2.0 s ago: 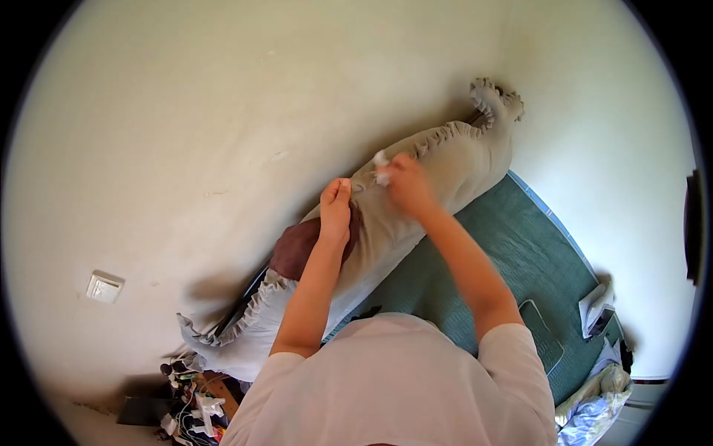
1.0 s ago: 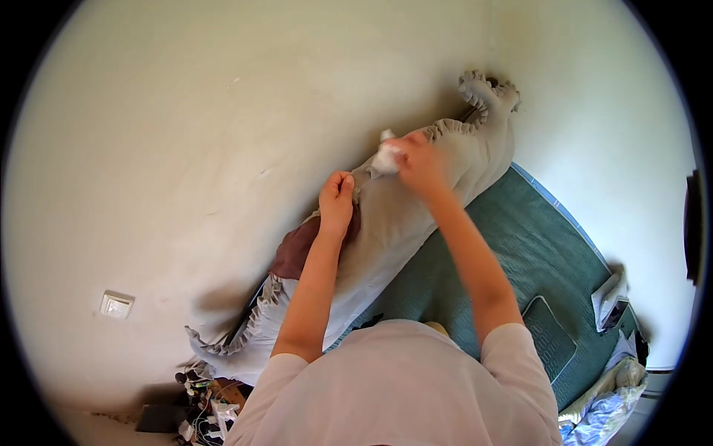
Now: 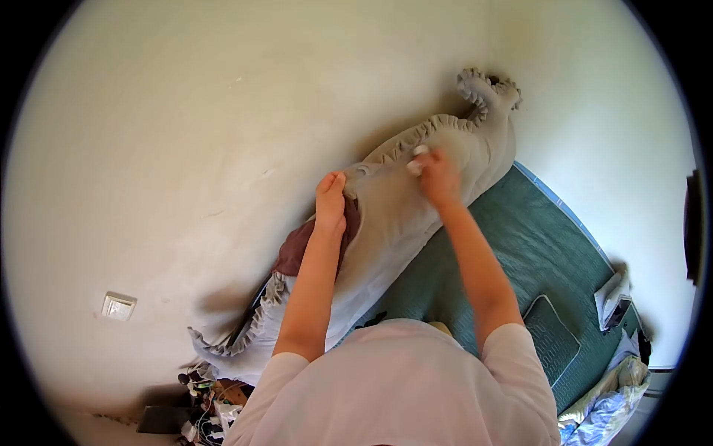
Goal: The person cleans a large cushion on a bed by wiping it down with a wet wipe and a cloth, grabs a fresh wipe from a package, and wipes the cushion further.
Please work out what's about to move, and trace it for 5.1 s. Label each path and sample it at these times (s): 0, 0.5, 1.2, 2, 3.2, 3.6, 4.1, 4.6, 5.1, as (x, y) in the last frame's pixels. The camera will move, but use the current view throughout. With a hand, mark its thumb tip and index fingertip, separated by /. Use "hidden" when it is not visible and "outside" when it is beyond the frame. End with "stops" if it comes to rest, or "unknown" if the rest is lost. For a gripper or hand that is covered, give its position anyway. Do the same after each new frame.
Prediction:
white wet wipe: (418, 161) (396, 173) (440, 181) (407, 137) (376, 171) (385, 169) (406, 150) (434, 142) (388, 143)
long gray ruffled cushion: (368, 225) (368, 221) (368, 225) (369, 216) (372, 219) stops
left hand: (343, 172)/(351, 172) (339, 169)/(347, 168) (335, 167)/(343, 167) (362, 162)/(362, 160) (362, 168)/(364, 169) (364, 170)/(368, 172) (360, 173)/(364, 174) (377, 162)/(373, 163) (368, 164)/(365, 168)
right hand: (414, 169)/(407, 163) (401, 185)/(398, 178) (427, 188)/(424, 182) (408, 149)/(404, 136) (392, 161)/(383, 155) (391, 172)/(385, 165) (411, 150)/(404, 143) (433, 151)/(435, 139) (398, 156)/(391, 149)

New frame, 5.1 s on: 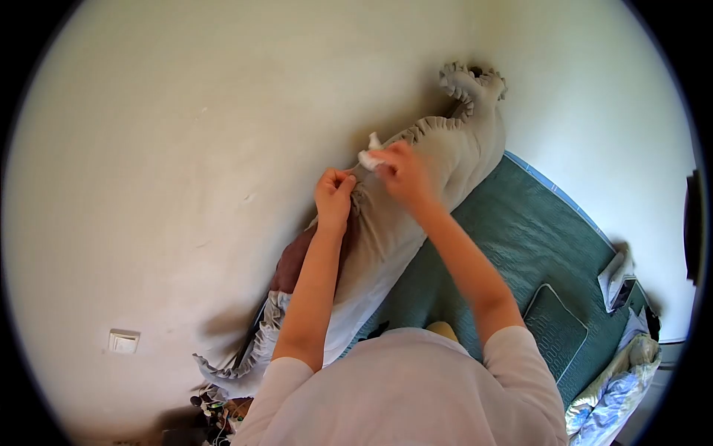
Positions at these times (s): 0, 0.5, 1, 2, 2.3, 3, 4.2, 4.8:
white wet wipe: (370, 154) (363, 162) (382, 150) (362, 167) (361, 182) (366, 181) (373, 155) (370, 185)
long gray ruffled cushion: (365, 232) (361, 235) (361, 235) (356, 238) (350, 245) (351, 245) (343, 240) (333, 255)
left hand: (351, 178)/(349, 182) (353, 184)/(350, 187) (356, 180)/(352, 174) (351, 189)/(349, 186) (340, 205)/(337, 200) (333, 212)/(331, 208) (355, 238)/(359, 229) (357, 256)/(358, 250)
right hand: (381, 167)/(373, 160) (370, 171)/(363, 164) (389, 156)/(383, 145) (365, 172)/(362, 166) (372, 169)/(369, 166) (372, 185)/(365, 177) (378, 155)/(380, 150) (372, 189)/(375, 188)

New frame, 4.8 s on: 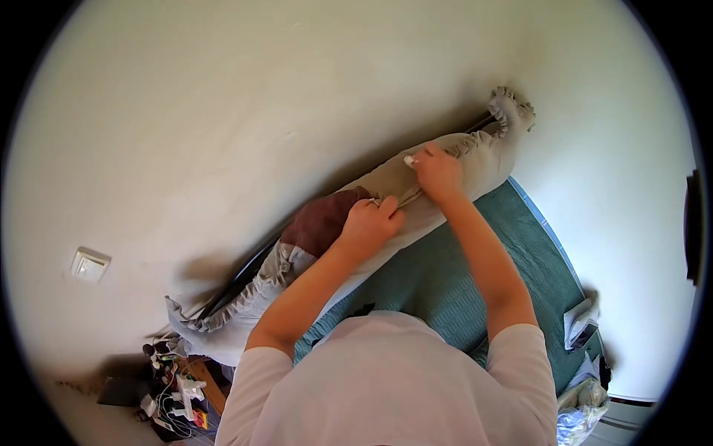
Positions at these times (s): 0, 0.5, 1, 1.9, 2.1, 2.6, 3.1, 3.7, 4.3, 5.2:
white wet wipe: (411, 162) (429, 157) (396, 167) (437, 169) (395, 179) (391, 189) (421, 178) (393, 192) (408, 186) (369, 190)
long gray ruffled cushion: (363, 217) (343, 227) (347, 224) (353, 228) (355, 228) (355, 233) (351, 230) (347, 232) stops
brown cloth: (320, 221) (306, 231) (310, 233) (307, 227) (307, 227) (304, 224) (386, 285) (380, 268) (384, 262) (381, 250)
left hand: (387, 224)/(391, 218) (374, 230)/(381, 208) (379, 239)/(383, 231) (372, 233)/(377, 224) (372, 231)/(372, 228) (365, 222)/(371, 218) (404, 228)/(407, 230) (373, 214)/(386, 222) (378, 209)/(385, 220) (363, 201)/(374, 203)
right hand: (412, 167)/(414, 167) (429, 165)/(424, 154) (412, 175)/(408, 172) (440, 174)/(433, 170) (417, 182)/(411, 173) (401, 197)/(394, 191) (425, 181)/(425, 169) (401, 187)/(395, 180) (414, 176)/(409, 165) (378, 186)/(379, 184)

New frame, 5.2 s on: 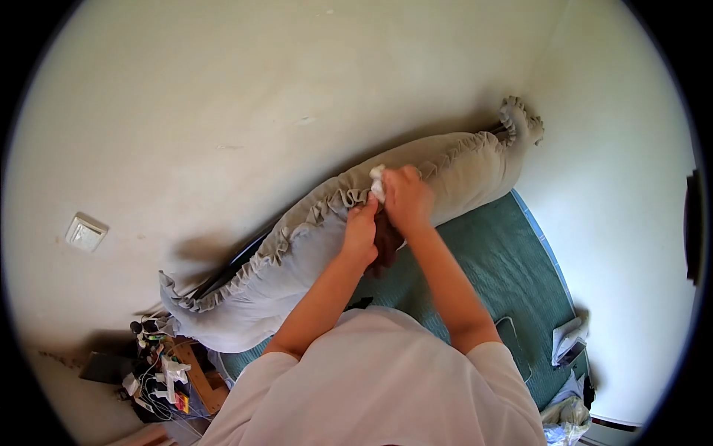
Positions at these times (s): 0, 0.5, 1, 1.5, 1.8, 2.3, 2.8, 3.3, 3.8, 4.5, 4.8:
white wet wipe: (378, 183) (405, 171) (392, 181) (405, 172) (424, 166) (384, 188) (455, 159) (420, 167) (393, 177) (453, 153) (472, 151)
long gray ruffled cushion: (348, 220) (349, 218) (353, 215) (353, 219) (352, 219) (349, 220) (361, 215) (353, 218) (349, 218) (353, 217) (363, 212)
brown cloth: (384, 243) (386, 242) (394, 238) (391, 239) (388, 238) (387, 238) (402, 258) (391, 240) (389, 238) (390, 243) (411, 260)
left hand: (371, 193)/(381, 197) (372, 192)/(382, 199) (390, 191)/(391, 189) (377, 204)/(375, 209) (375, 200)/(373, 209) (373, 198)/(371, 209) (400, 186)/(401, 206) (376, 196)/(375, 206) (373, 198)/(372, 209) (382, 201)/(384, 212) (416, 184)/(417, 191)
right hand: (387, 179)/(388, 177) (414, 162)/(415, 153) (401, 184)/(401, 173) (415, 178)/(414, 173) (423, 174)/(421, 169) (407, 184)/(404, 181) (459, 161)/(461, 153) (422, 175)/(421, 171) (413, 179)/(408, 172) (455, 159)/(452, 151) (475, 154)/(475, 146)

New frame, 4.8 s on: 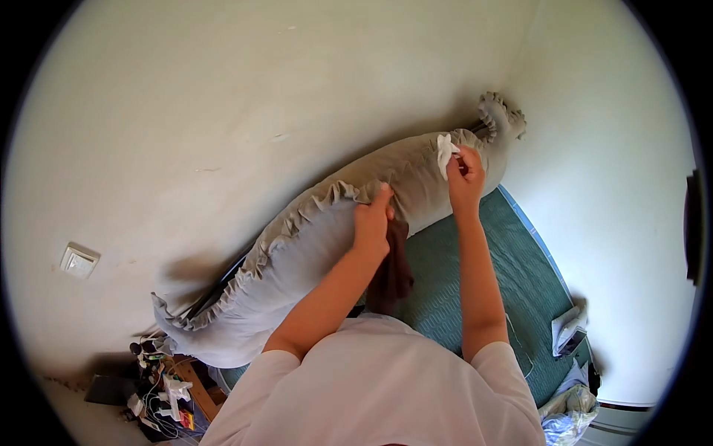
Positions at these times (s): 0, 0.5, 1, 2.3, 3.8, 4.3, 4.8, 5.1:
white wet wipe: (446, 153) (402, 177) (412, 171) (450, 145) (466, 149) (400, 172) (396, 174) (402, 169)
long gray ruffled cushion: (340, 224) (338, 223) (339, 226) (352, 219) (351, 214) (358, 213) (355, 222) (355, 222)
brown cloth: (391, 268) (379, 247) (381, 242) (411, 224) (406, 247) (411, 224) (402, 232) (399, 238)
left hand: (391, 192)/(393, 199) (365, 197)/(365, 204) (364, 198)/(364, 210) (393, 184)/(396, 193) (404, 183)/(419, 200) (398, 183)/(399, 193) (394, 186)/(394, 198) (392, 186)/(394, 197)
right hand: (449, 156)/(449, 147) (402, 185)/(400, 181) (413, 178)/(410, 172) (453, 152)/(452, 144) (471, 151)/(470, 146) (416, 175)/(416, 165) (410, 180)/(405, 174) (426, 174)/(423, 165)

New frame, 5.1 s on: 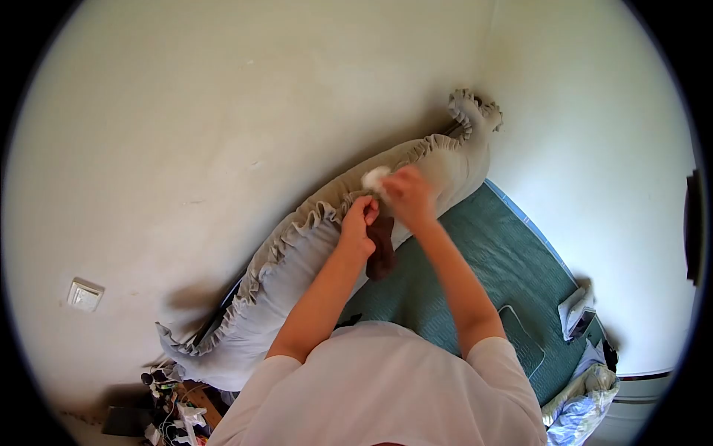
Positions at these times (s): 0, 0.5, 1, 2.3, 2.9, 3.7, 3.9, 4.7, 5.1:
white wet wipe: (375, 180) (373, 187) (385, 163) (371, 192) (330, 212) (327, 207) (298, 237) (377, 189) (346, 209)
long gray ruffled cushion: (336, 236) (336, 240) (325, 242) (293, 271) (295, 265) (294, 261) (298, 258) (302, 251) (308, 247)
brown cloth: (381, 246) (380, 250) (387, 255) (320, 301) (321, 295) (315, 295) (314, 294) (307, 291) (327, 293)
left hand: (369, 197)/(371, 208) (372, 206)/(375, 217) (386, 219)/(389, 232) (318, 267)/(321, 263) (315, 260)/(317, 258) (299, 247)/(298, 245) (297, 246)/(295, 237) (294, 241)/(288, 234) (333, 234)/(329, 216)
right hand: (399, 181)/(395, 173) (385, 190)/(380, 185) (389, 169)/(386, 169) (375, 200)/(369, 197) (350, 214)/(338, 208) (340, 217)/(329, 200) (309, 250)/(299, 232) (390, 193)/(381, 186) (359, 216)/(350, 193)

